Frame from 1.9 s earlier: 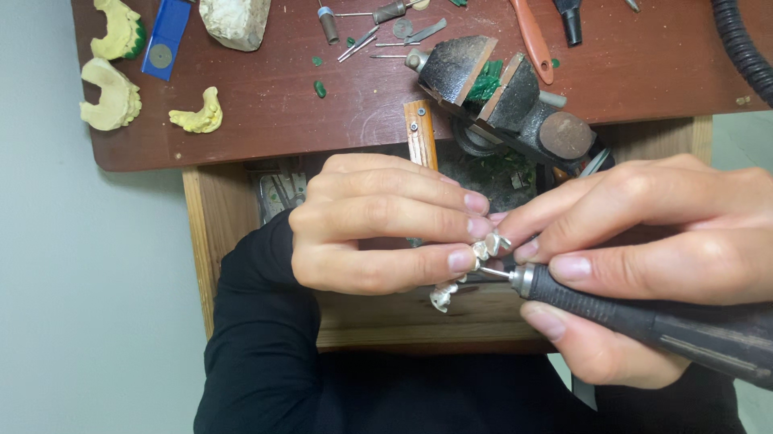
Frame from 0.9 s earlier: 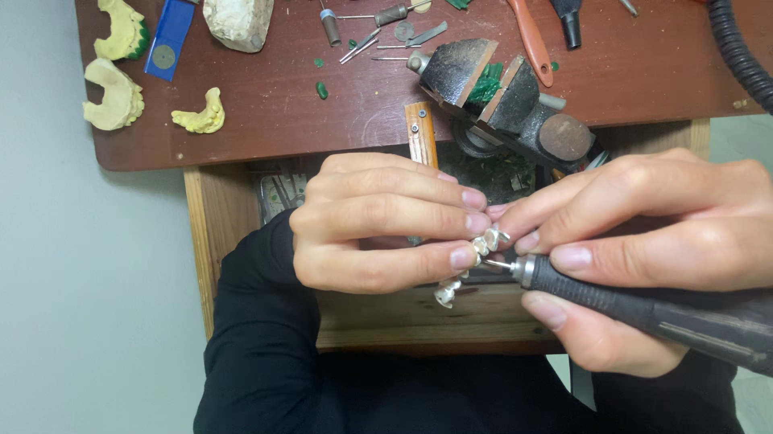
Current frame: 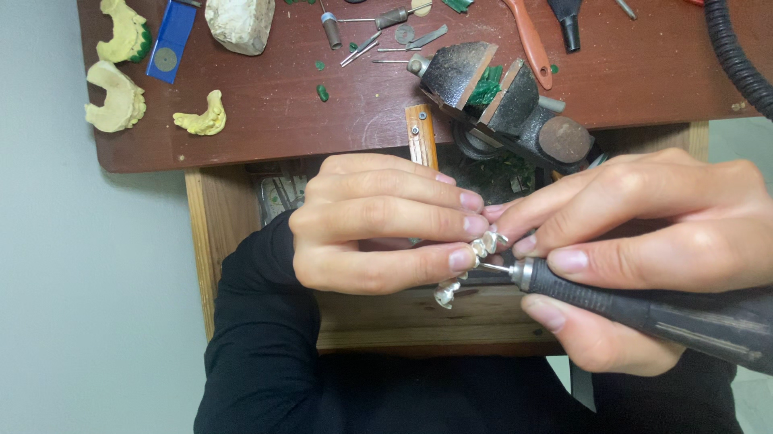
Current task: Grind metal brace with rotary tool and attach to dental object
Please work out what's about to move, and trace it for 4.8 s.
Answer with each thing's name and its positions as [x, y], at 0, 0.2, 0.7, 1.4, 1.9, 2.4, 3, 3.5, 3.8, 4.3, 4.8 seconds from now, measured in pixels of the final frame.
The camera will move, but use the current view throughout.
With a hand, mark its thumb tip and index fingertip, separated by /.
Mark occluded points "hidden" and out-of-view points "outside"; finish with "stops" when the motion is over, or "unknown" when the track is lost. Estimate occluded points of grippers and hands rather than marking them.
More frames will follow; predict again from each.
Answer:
silver metal dental brace: [472, 264] [471, 264] [472, 268] [469, 265] [471, 267] [469, 268] [469, 267] [464, 269] [464, 266] [475, 255] [476, 248]
black rotary tool: [650, 313] [652, 311] [653, 319] [653, 314] [641, 314] [636, 315] [644, 318] [659, 327] [649, 329] [639, 316] [641, 304]
left hand: [463, 259]/[466, 254] [466, 253]/[465, 255] [462, 258]/[466, 263] [465, 250]/[464, 254] [456, 258]/[463, 261] [449, 257]/[460, 261] [454, 258]/[461, 257] [452, 258]/[457, 259] [452, 256]/[457, 257] [457, 246]/[470, 242] [455, 243]/[472, 236]
right hand: [533, 294]/[571, 268] [534, 291]/[575, 265] [539, 293]/[569, 272] [538, 293]/[573, 268] [525, 288]/[561, 263] [526, 299]/[555, 263] [532, 295]/[563, 265] [548, 307]/[582, 280] [538, 303]/[578, 276] [524, 294]/[568, 255] [530, 290]/[566, 246]

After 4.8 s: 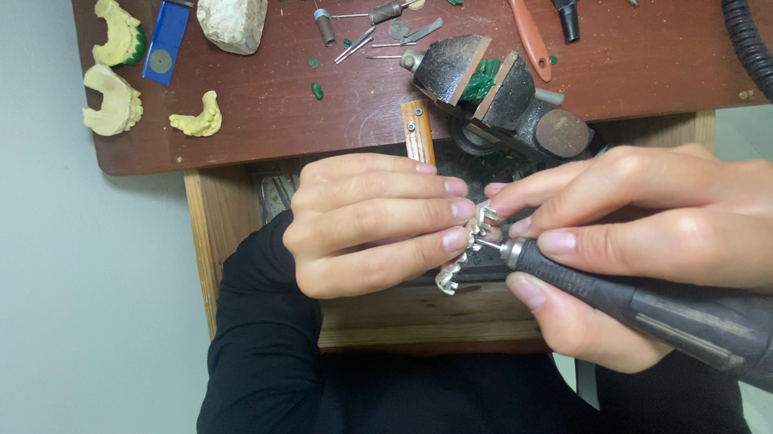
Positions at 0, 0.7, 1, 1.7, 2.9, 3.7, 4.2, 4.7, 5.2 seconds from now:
black rotary tool: [635, 304] [637, 293] [645, 301] [638, 298] [631, 305] [634, 285] [636, 283] [645, 295] [644, 301]
left hand: [445, 244]/[462, 236] [449, 240]/[463, 232] [447, 249]/[464, 240] [449, 244]/[467, 236] [453, 239]/[462, 236] [459, 235]/[467, 231] [453, 244]/[469, 235] stops
right hand: [523, 290]/[559, 245] [520, 274]/[563, 237] [526, 284]/[564, 247] [525, 283]/[560, 241] [519, 290]/[557, 249] [514, 274]/[547, 230] [513, 272]/[548, 232] [533, 278]/[567, 244] [529, 282]/[566, 250]

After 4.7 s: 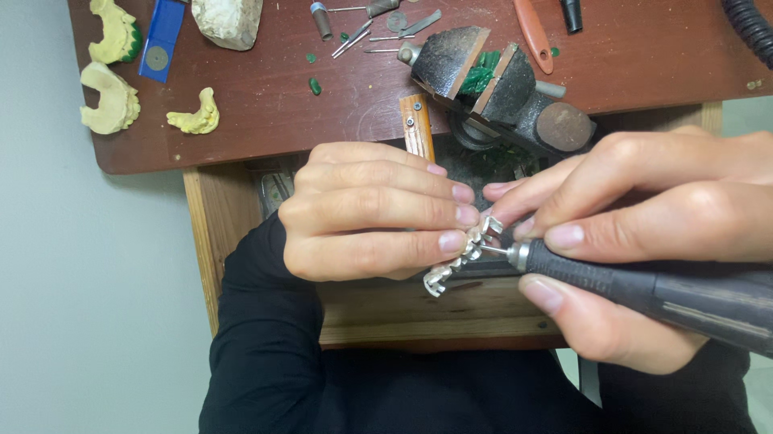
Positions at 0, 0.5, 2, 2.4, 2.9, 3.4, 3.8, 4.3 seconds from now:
silver metal dental brace: [465, 254] [470, 254] [463, 254] [486, 244] [459, 243] [455, 281] stops
black rotary tool: [650, 293] [649, 299] [673, 303] [698, 321] [687, 337] [669, 363] [672, 379] [664, 370]
left hand: [452, 243]/[459, 242] [450, 241]/[467, 237] [454, 242]/[459, 238] [469, 212]/[474, 234] [453, 258]/[434, 199] [447, 271]/[440, 269] [447, 277]/[444, 276] [447, 275]/[449, 275]
right hand: [534, 275]/[569, 240] [529, 280]/[568, 246] [559, 282]/[599, 255] [584, 299]/[621, 272] [575, 304]/[616, 278] [558, 314]/[566, 284] [564, 333]/[568, 280] [561, 323]/[559, 273]

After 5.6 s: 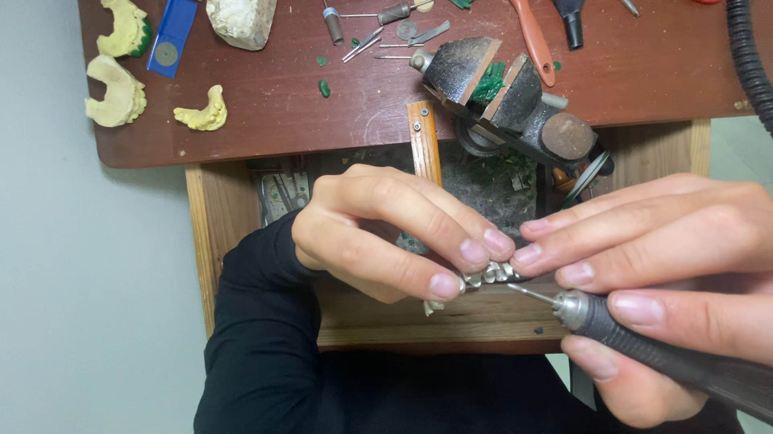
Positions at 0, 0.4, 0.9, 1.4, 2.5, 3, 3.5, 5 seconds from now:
silver metal dental brace: [472, 280] [466, 282] [461, 281] [455, 281] [459, 260] [473, 230] [478, 215] [475, 238]
black rotary tool: [679, 363] [675, 353] [674, 346] [672, 343] [668, 338] [670, 336] [677, 334] [668, 335]
left hand: [456, 278]/[450, 287] [471, 268]/[459, 270] [467, 260]/[462, 265] [468, 267]/[459, 261] [450, 266]/[481, 240] [460, 235]/[500, 199] [465, 222]/[503, 190] [456, 266]/[476, 209]
right hand: [586, 326]/[580, 281] [574, 313]/[568, 272] [568, 319]/[561, 273] [567, 320]/[556, 273] [577, 319]/[601, 303] [577, 312]/[601, 293] [570, 302]/[601, 280] [561, 315]/[592, 291]

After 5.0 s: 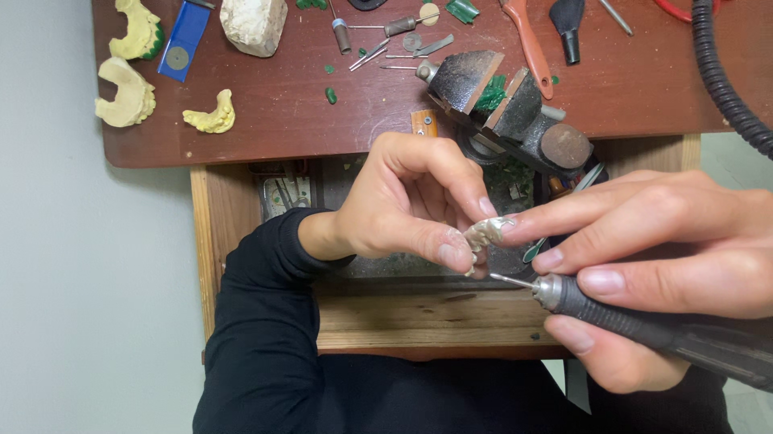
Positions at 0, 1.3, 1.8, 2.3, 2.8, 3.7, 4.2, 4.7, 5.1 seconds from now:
silver metal dental brace: [479, 239] [472, 257] [477, 264] [478, 267] [479, 269] [475, 261] stops
black rotary tool: [662, 333] [665, 311] [656, 311] [647, 315] [648, 315] [643, 306] [642, 305] [646, 302] [652, 268]
left hand: [460, 266]/[480, 211] [467, 251]/[501, 207] [467, 263]/[493, 211] [463, 272]/[489, 216] [464, 277]/[486, 220] [470, 248]/[497, 207] [471, 247]/[497, 207] [474, 244]/[501, 208] [476, 239]/[504, 208]
right hand: [560, 315]/[590, 290] [575, 294]/[605, 271] [558, 290]/[585, 264] [548, 291]/[580, 266] [547, 289]/[578, 264] [546, 288]/[574, 258] [545, 284]/[573, 256] [551, 283]/[579, 256] [559, 274]/[590, 230]

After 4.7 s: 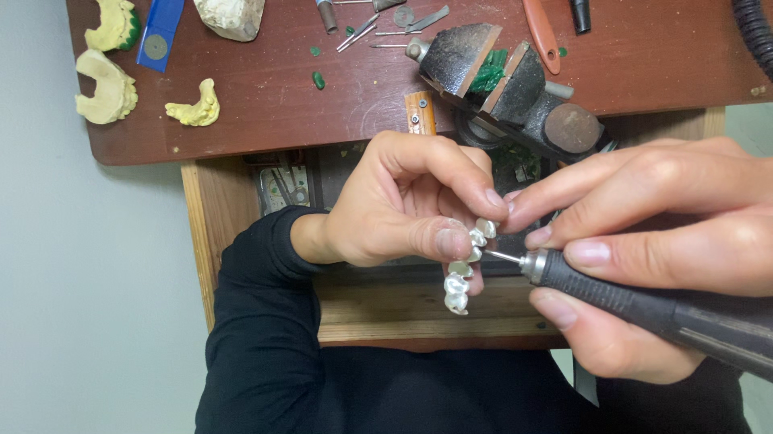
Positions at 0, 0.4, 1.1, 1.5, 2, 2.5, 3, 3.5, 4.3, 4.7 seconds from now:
silver metal dental brace: [466, 264] [467, 263] [469, 261] [469, 263] [470, 268] [477, 266] [479, 259] [480, 259] [464, 267] [476, 277]
black rotary tool: [656, 313] [664, 275] [658, 266] [659, 267] [679, 273] [669, 307] [658, 307] [663, 306] [687, 301] [656, 358]
left hand: [463, 250]/[493, 207] [466, 243]/[498, 207] [474, 239]/[498, 205] [470, 241]/[498, 205] [461, 256]/[477, 208] [460, 274]/[470, 218] [462, 274]/[462, 222] [463, 281]/[460, 226] [454, 261]/[468, 216] [456, 297]/[454, 241]
right hand: [549, 289]/[581, 261] [560, 278]/[593, 233] [547, 272]/[578, 227] [544, 270]/[574, 226] [578, 279]/[606, 233] [563, 289]/[597, 262] [549, 284]/[585, 258] [556, 278]/[589, 259] [593, 285]/[628, 261] [553, 312]/[563, 259]

